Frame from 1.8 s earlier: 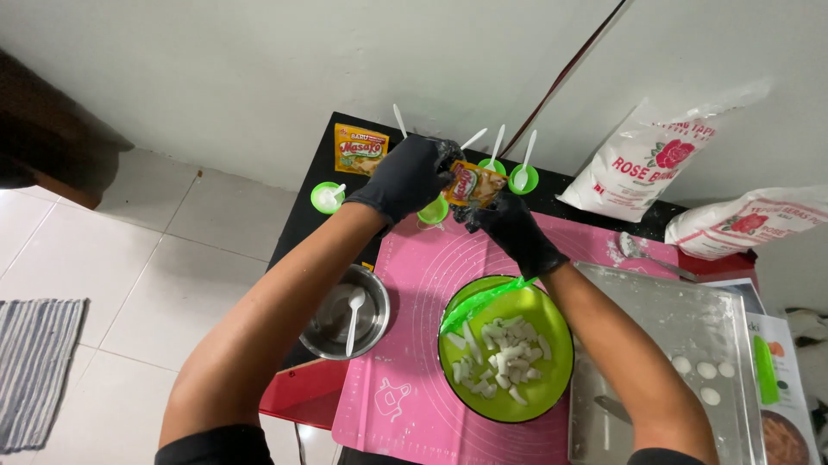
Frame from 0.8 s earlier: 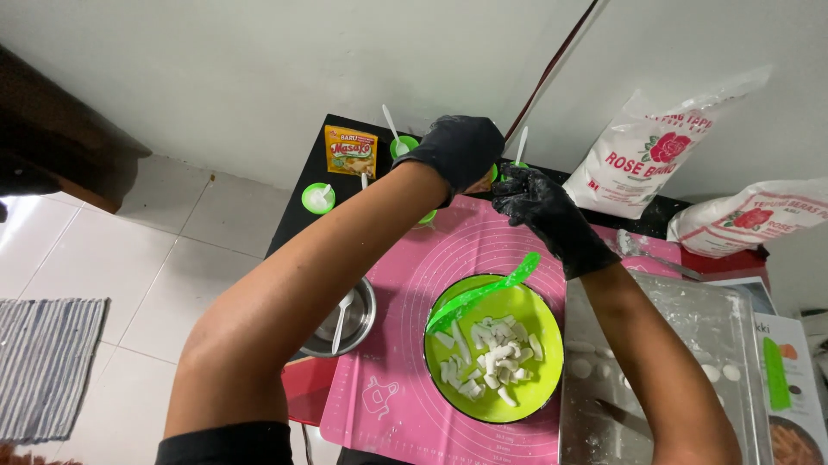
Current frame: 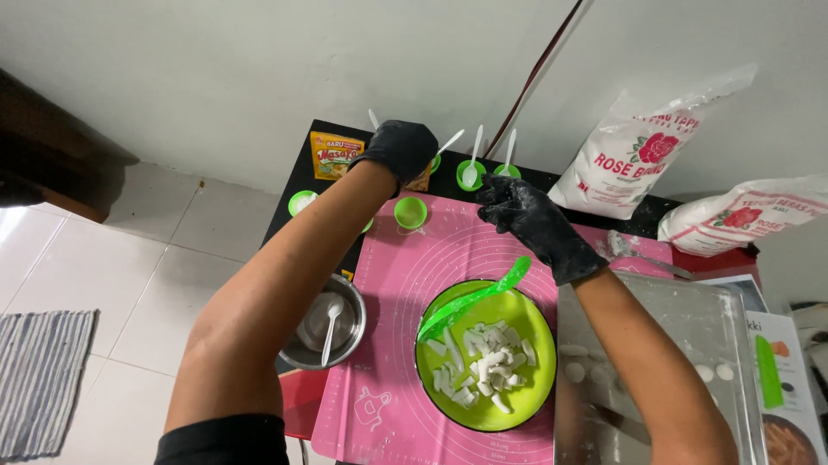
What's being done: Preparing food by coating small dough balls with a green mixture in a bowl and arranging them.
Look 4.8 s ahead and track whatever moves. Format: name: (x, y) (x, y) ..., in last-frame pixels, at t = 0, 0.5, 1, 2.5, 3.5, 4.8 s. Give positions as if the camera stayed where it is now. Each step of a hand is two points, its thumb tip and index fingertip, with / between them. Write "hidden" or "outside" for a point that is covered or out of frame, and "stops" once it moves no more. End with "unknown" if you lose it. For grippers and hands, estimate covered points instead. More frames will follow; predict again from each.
orange Masako seasoning sachet: (418, 174) (413, 173) (413, 172) (393, 175) stops
small green cup: (410, 213) (410, 213) (410, 213) (412, 218) (391, 292) (391, 292)
stainless steel bowl: (320, 322) (320, 322) (320, 322) (320, 322) (306, 333) (392, 265)
white plastic spoon: (330, 329) (330, 329) (330, 329) (330, 329) (330, 329) (435, 267)
left hand: (424, 152)/(421, 151) (413, 148)/(416, 146) (411, 149)/(418, 146) (334, 399)/(306, 299) (334, 395)/(306, 284) (409, 308)/(426, 214)
right hand: (483, 212)/(484, 179) (482, 210)/(486, 179) (480, 211)/(482, 183) (403, 228)/(412, 187) (389, 310)/(381, 272) (458, 277)/(458, 264)

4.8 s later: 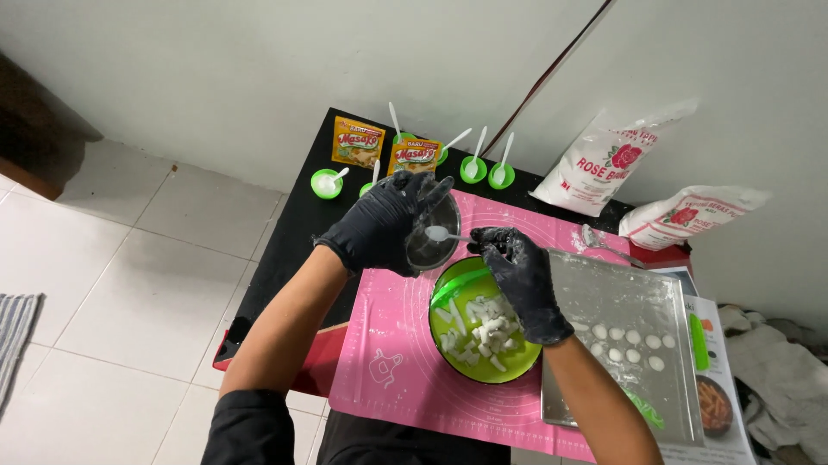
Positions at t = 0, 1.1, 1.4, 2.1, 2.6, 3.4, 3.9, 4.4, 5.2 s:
stainless steel bowl: (420, 230) (395, 220) (387, 217) (382, 213) (390, 220) (396, 220) (387, 211) (388, 211) (400, 224)
white plastic spoon: (453, 236) (424, 237) (427, 239) (439, 253) (441, 236) (432, 238) (441, 254) (440, 253) (434, 236)
left hand: (432, 268)/(455, 186) (412, 204)/(425, 177) (401, 205)/(416, 168) (393, 225)/(406, 166) (404, 207)/(422, 176) (409, 218)/(422, 178) (397, 192)/(410, 161) (399, 198)/(412, 161) (413, 209)/(431, 180)
right hand: (473, 245)/(473, 235) (454, 241)/(446, 230) (465, 241)/(456, 232) (460, 258)/(453, 247) (473, 240)/(466, 232) (469, 240)/(461, 231) (471, 256)/(464, 243) (460, 268)/(457, 252) (459, 237)/(450, 224)

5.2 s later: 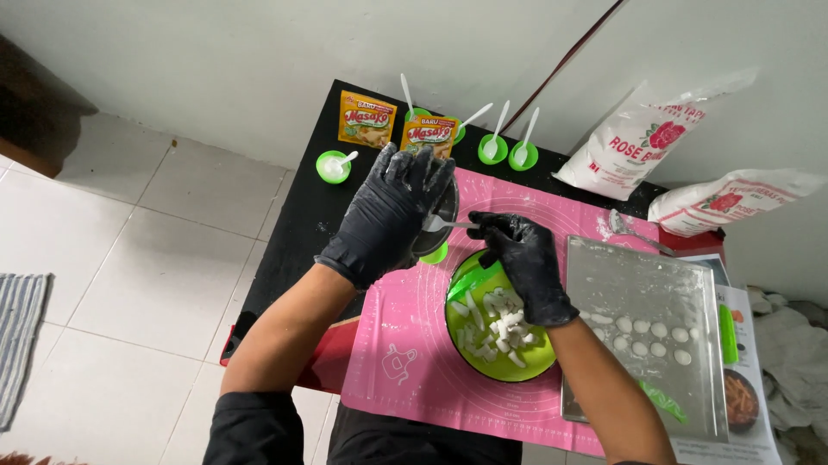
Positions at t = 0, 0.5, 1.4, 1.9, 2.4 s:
small green cup: (433, 251) (433, 251) (433, 251) (433, 251) (455, 242)
stainless steel bowl: (418, 216) (410, 207) (363, 259) (345, 262) (346, 262)
white plastic spoon: (453, 225) (471, 231) (418, 269) (366, 271) (366, 271)
left hand: (432, 198)/(454, 166) (424, 181)/(438, 156) (357, 270)/(381, 215) (362, 321)/(335, 212) (328, 291)/(333, 218)
right hand: (481, 227)/(472, 212) (503, 232)/(496, 221) (450, 275)/(446, 265) (428, 253)/(433, 206) (440, 265)/(446, 214)

